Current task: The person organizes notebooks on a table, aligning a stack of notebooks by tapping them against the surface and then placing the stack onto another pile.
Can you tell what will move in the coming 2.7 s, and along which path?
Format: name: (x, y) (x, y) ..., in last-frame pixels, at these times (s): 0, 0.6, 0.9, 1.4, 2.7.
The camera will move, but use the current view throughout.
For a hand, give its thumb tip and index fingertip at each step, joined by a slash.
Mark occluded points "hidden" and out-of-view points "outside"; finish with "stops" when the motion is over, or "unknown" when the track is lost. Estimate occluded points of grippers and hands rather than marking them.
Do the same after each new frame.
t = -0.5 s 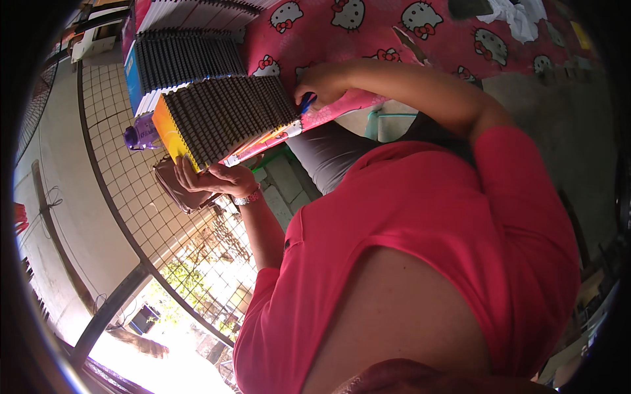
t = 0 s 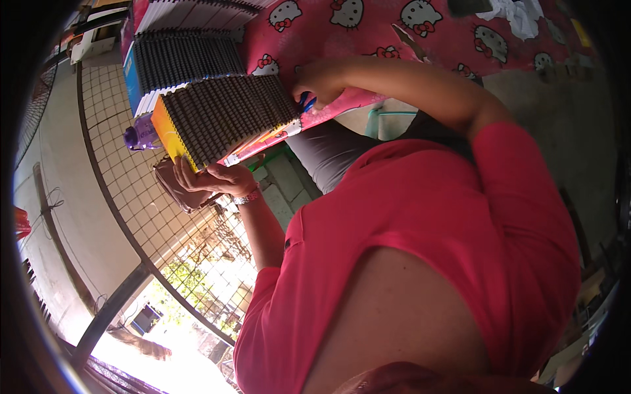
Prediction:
blue-handled pliers: (307, 101) (311, 102) (308, 101) (314, 104) (345, 52)
stack of yellow spiral notebooks: (225, 120) (223, 121) (222, 120) (220, 122) (240, 80)
left hand: (210, 165)/(183, 158) (210, 164)/(183, 157) (212, 162)/(184, 155) (211, 165)/(186, 157) (293, 122)/(280, 112)
right hand: (314, 111)/(304, 101) (320, 109)/(305, 98) (307, 110)/(309, 100) (322, 110)/(310, 100) (307, 105)/(301, 87)

